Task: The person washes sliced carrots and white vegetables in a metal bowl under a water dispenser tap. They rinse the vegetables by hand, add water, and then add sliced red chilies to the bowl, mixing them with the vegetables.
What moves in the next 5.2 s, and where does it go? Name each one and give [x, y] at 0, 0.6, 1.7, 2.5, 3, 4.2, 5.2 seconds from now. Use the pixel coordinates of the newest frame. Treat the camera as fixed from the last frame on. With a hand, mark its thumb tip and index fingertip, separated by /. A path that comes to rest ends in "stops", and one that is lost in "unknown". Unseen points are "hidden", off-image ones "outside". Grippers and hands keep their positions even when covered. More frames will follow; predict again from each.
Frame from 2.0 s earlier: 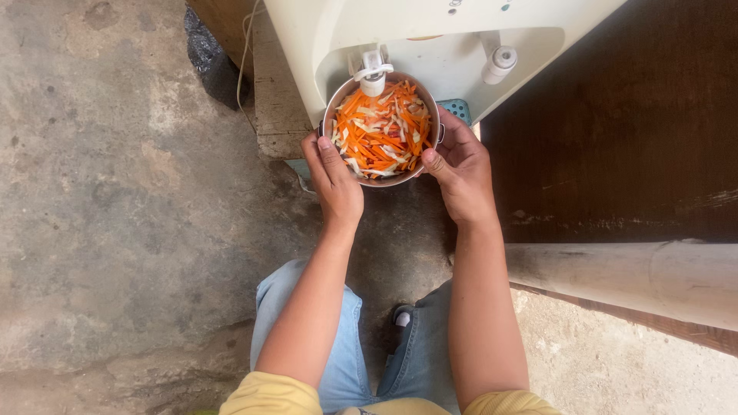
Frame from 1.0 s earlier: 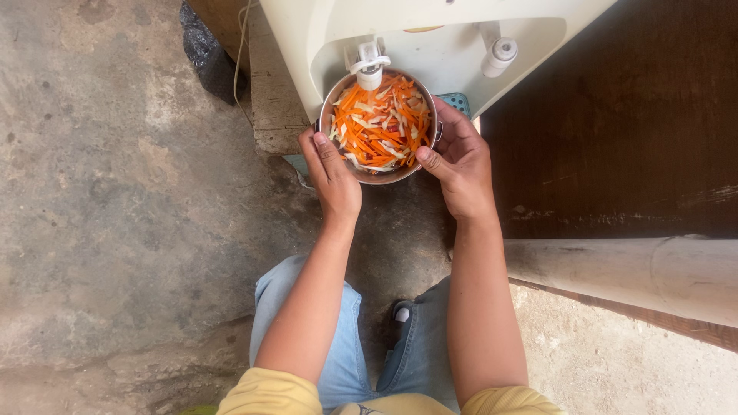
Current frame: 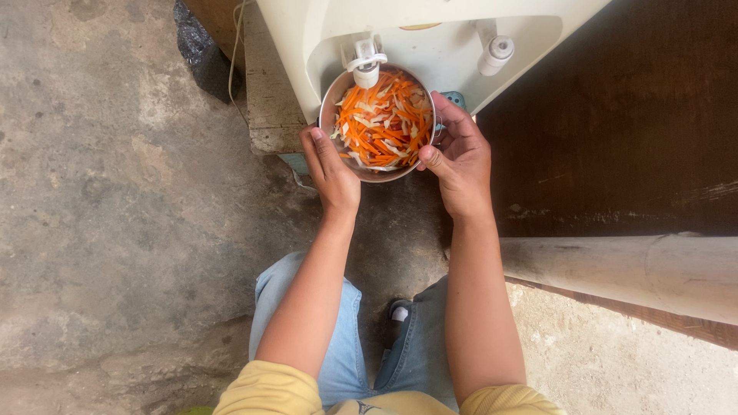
small metal bowl: [377, 123] [412, 147] [413, 140] [405, 144] [408, 152] [414, 155] [434, 152]
sliced carrots and white vegetables: [383, 120] [409, 150] [397, 154] [390, 169] [374, 171] [384, 171] [400, 169]
left hand: [314, 134]/[331, 127] [375, 134]/[375, 135] [380, 132]/[373, 134] [384, 132]/[370, 126] [377, 136]/[375, 131] [384, 136]/[384, 134] [396, 137]/[404, 123]
right hand: [417, 148]/[434, 98] [458, 132]/[483, 117] [384, 165]/[385, 144] [377, 201]/[393, 124] [370, 201]/[385, 141] [377, 206]/[401, 156] [402, 179]/[416, 135]

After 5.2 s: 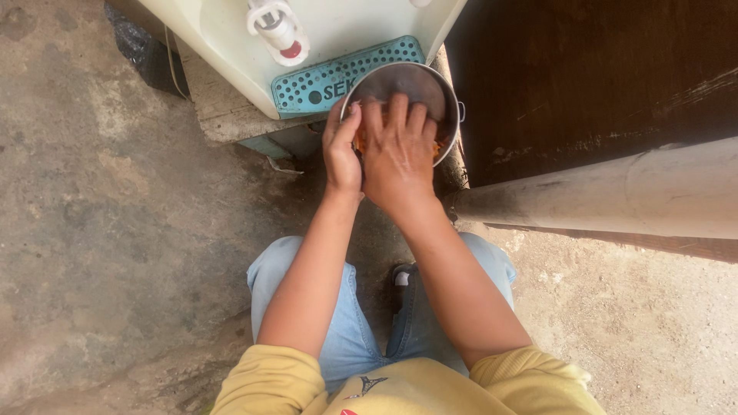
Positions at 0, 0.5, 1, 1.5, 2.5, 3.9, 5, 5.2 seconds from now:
small metal bowl: [399, 113] [391, 102] [385, 104] [376, 103] [368, 103] [376, 112] [354, 112] [335, 106]
sliced carrots and white vegetables: [364, 141] [358, 126] [355, 137] [351, 141] hidden hidden [357, 117] [345, 113]
left hand: [352, 106]/[360, 88] [342, 104]/[342, 85] [345, 100]/[340, 84] [345, 99]/[333, 81] [361, 114]/[331, 72] [371, 136]/[342, 83] [311, 105]/[317, 91] [298, 109]/[307, 89]
right hand: [368, 151]/[371, 99] [363, 157]/[376, 92] [349, 161]/[360, 97] [339, 159]/[356, 96] [307, 153]/[332, 95] [305, 160]/[326, 107] unknown

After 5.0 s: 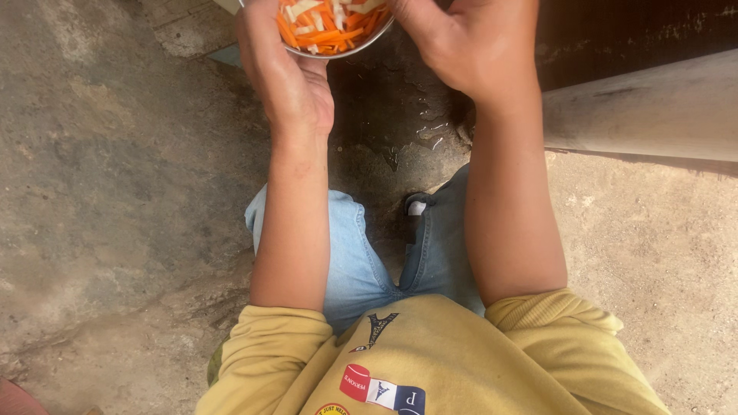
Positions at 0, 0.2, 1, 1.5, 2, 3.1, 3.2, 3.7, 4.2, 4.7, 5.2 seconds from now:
small metal bowl: [325, 16] [298, 8] [300, 8] outside outside outside outside outside outside outside outside
sliced carrots and white vegetables: [330, 23] [313, 18] [311, 40] [314, 35] [322, 14] [317, 18] [313, 18] [312, 18] [320, 13] [319, 17] outside
left hand: [262, 7]/outside [244, 16]/outside [240, 26]/[247, 5] [239, 25]/[243, 2] [235, 16]/outside [234, 24]/outside [234, 26]/outside [230, 16]/outside [273, 31]/outside [235, 15]/outside [250, 17]/outside

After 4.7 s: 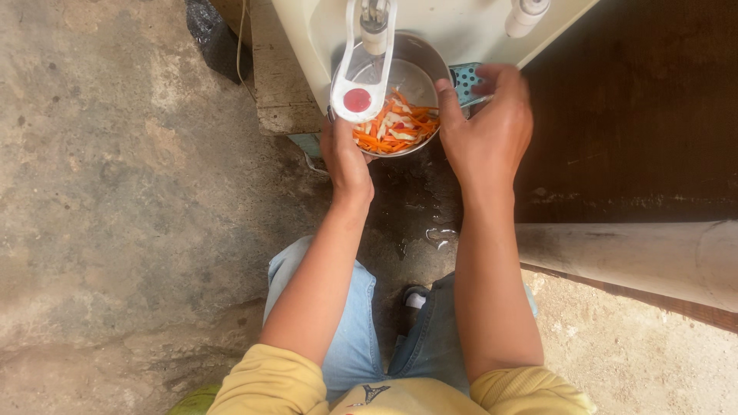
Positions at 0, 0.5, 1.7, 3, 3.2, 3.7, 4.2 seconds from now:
sliced carrots and white vegetables: [394, 124] [384, 105] [387, 111] [398, 98] [386, 111] [400, 98] [396, 110]
left hand: [340, 109]/[349, 96] [352, 113]/[362, 95] [342, 112]/[354, 93] [345, 110]/[353, 99] [339, 109]/[350, 100] [342, 110]/[348, 100] [354, 113]/[357, 99]
right hand: [444, 78]/[474, 76] [382, 141]/[379, 121] [399, 133]/[392, 128] [382, 153]/[368, 139] [400, 132]/[384, 126] [381, 141]/[385, 136] [395, 136]/[385, 122]

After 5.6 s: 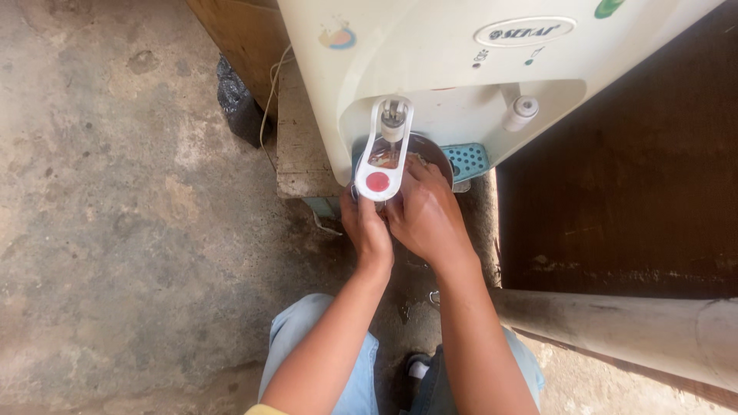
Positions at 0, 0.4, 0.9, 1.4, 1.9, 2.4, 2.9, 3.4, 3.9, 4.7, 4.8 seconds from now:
small metal bowl: [404, 171] [400, 172] [401, 182] [406, 183] [400, 181] [416, 195] [399, 190] [396, 192] [398, 185] stops
sliced carrots and white vegetables: [409, 161] [411, 167] [400, 206] [411, 195] [404, 194] [417, 204] [402, 203] [398, 207] [398, 200] stops
left hand: [363, 182]/[363, 173] [359, 182]/[360, 170] [361, 184]/[365, 172] [359, 185]/[367, 173] [360, 190]/[357, 175] [377, 189]/[377, 173] [362, 195]/[361, 186] [363, 191]/[358, 183] [357, 190]/[355, 184] stops
right hand: [392, 197]/[390, 176] [390, 206]/[390, 194] [412, 188]/[407, 173] [452, 165]/[459, 169] [444, 175]/[451, 164] [449, 172]/[462, 170] [421, 157]/[452, 173] [431, 153]/[444, 173] [465, 151]/[474, 161] [463, 186]/[456, 174] [464, 183]/[457, 175]

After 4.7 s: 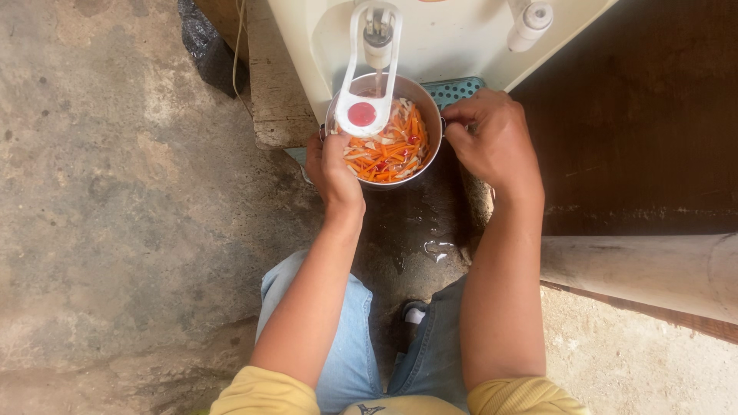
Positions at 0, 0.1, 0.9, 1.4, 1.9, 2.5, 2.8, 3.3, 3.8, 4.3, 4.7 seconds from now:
right hand: [458, 124]/[450, 111] [459, 121]/[452, 111] [464, 124]/[453, 116] [452, 92]/[467, 104] [441, 88]/[457, 101] [468, 82]/[471, 71] [440, 130]/[440, 116] [424, 141]/[426, 125] [444, 122]/[448, 109] [450, 78]/[459, 82] [464, 89]/[449, 114]

